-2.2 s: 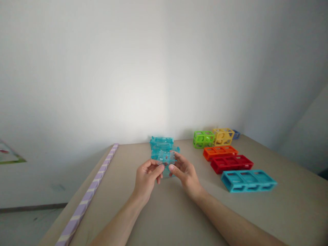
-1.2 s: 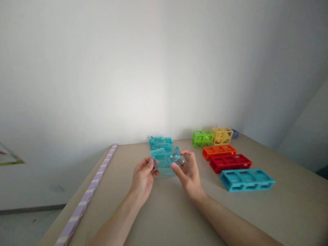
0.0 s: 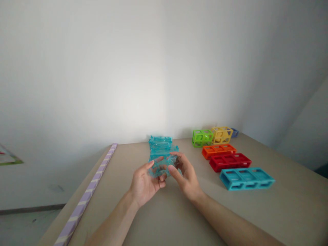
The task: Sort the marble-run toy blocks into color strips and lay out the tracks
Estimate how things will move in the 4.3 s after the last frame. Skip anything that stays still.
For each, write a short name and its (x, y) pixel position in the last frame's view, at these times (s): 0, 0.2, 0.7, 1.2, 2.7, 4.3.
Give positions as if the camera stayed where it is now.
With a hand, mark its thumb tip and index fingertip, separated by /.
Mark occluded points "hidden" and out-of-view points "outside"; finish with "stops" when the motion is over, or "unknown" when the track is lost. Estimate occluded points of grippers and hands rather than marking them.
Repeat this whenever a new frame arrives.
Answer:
clear teal oval track piece: (164, 166) (163, 165) (166, 163) (166, 163) (167, 165) (252, 149)
left hand: (154, 161)/(163, 158) (150, 156)/(164, 158) (150, 156)/(162, 154) (153, 158)/(162, 154) (160, 165)/(163, 158) (163, 167)/(169, 165)
right hand: (170, 165)/(171, 155) (172, 165)/(172, 154) (175, 164)/(177, 150) (174, 166)/(176, 149) (166, 170)/(167, 162) (247, 153)/(255, 155)

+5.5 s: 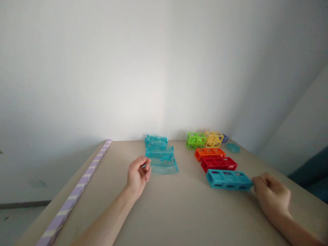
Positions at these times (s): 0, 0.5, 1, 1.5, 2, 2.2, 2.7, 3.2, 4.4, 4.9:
light blue block strip: hidden (186, 171) (213, 188) (233, 188) stops
orange block strip: (210, 154) (210, 154) (210, 154) (210, 154) (210, 154) (210, 152) (207, 151) (202, 150) stops
left hand: (147, 157)/(149, 161) (163, 165)/(162, 169) (165, 169)/(165, 174) (194, 189)/(196, 182) (209, 156)/(205, 152) (204, 154)/(204, 151) (209, 157)/(210, 153) (212, 161)/(213, 157) (217, 164)/(221, 164) (195, 149)/(200, 148)

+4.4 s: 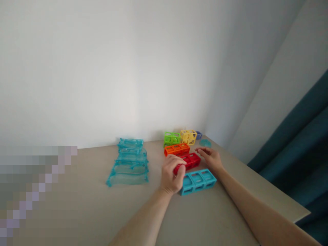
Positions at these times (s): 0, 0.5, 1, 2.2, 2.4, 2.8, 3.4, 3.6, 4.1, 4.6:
clear teal straight track: hidden hidden hidden hidden hidden hidden hidden hidden (123, 162) (91, 146)
left hand: (183, 166)/(187, 165) (166, 150)/(172, 149) (167, 150)/(172, 150) (165, 143)/(171, 142) (166, 143)/(171, 143) (172, 158)/(176, 154) (108, 164)/(110, 160) (112, 164)/(114, 161) (118, 161)/(120, 158) (99, 154)/(98, 157)
right hand: (197, 147)/(194, 148) (176, 144)/(176, 145) (182, 146)/(179, 145) (191, 191)/(188, 190) (192, 189)/(189, 187) (197, 192)/(196, 194) (120, 197)/(115, 199) (140, 167)/(144, 156) (137, 165)/(139, 159) (139, 166)/(140, 156)

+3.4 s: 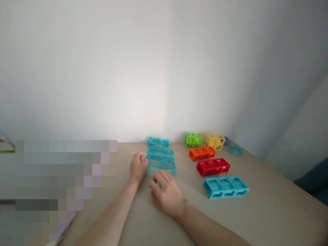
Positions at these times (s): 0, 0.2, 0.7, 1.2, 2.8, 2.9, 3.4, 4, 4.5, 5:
clear teal straight track: hidden hidden (156, 158) (135, 142) hidden (140, 154) (138, 150) stops
clear teal curved track: hidden hidden (162, 163) (160, 161) (163, 151) (164, 150) (156, 162) (152, 162) (153, 163) (151, 161)
clear teal curved track: hidden hidden hidden hidden hidden hidden hidden (156, 151) (160, 152) (162, 146)
left hand: (144, 158)/(146, 155) (146, 159)/(148, 156) (152, 157)/(153, 155) (139, 149)/(138, 151) unknown
right hand: (157, 185)/(154, 186) (171, 165)/(174, 155) (168, 163)/(168, 158) (169, 164)/(169, 155) (170, 157)/(170, 158) (172, 156)/(172, 157) (157, 168)/(154, 162) (163, 158)/(158, 145) (164, 151)/(163, 152) (170, 155)/(169, 160)

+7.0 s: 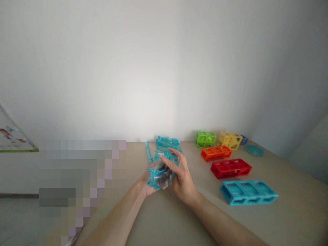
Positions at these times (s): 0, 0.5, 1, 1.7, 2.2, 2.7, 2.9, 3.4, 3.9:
clear teal curved track: hidden (160, 170) (163, 171) (163, 171) (165, 170) (157, 164) (157, 164) (161, 164) (164, 167)
clear teal curved track: (166, 167) (167, 169) (169, 170) (169, 170) (170, 169) (162, 161) (161, 161) (165, 161) (169, 165)
stack of clear teal tracks: (168, 143) (168, 143) (168, 143) (168, 143) (168, 143) (168, 143) (166, 144) (158, 142) (158, 144)
right hand: (171, 173)/(161, 157) (171, 162)/(167, 156) (171, 163)/(171, 160) (170, 165)/(168, 161) (171, 164)/(168, 160) (184, 152)/(184, 146) (178, 148)/(179, 142) (169, 145)/(166, 144) (190, 168)/(185, 156)

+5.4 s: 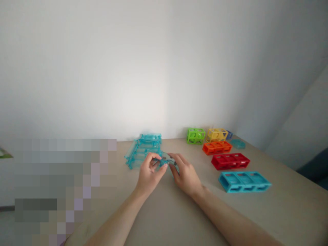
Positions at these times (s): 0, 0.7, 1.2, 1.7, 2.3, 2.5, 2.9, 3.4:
clear teal straight track: (132, 152) (132, 152) (132, 152) (132, 152) (132, 149) (131, 148) (144, 142) (135, 139)
clear teal curved track: (164, 162) (188, 151) (187, 148) stops
clear teal curved track: (167, 159) (189, 148) stops
left hand: (166, 164)/(161, 160) (171, 171)/(173, 171) (167, 168)/(171, 171) (146, 164)/(150, 156) (131, 156)/(128, 154) (128, 154)/(127, 154) (137, 148)/(134, 147) (136, 150)/(136, 146)
right hand: (171, 164)/(167, 155) (192, 155)/(187, 147) (190, 155)/(187, 142) (171, 164)/(162, 154) (168, 172)/(159, 159) stops

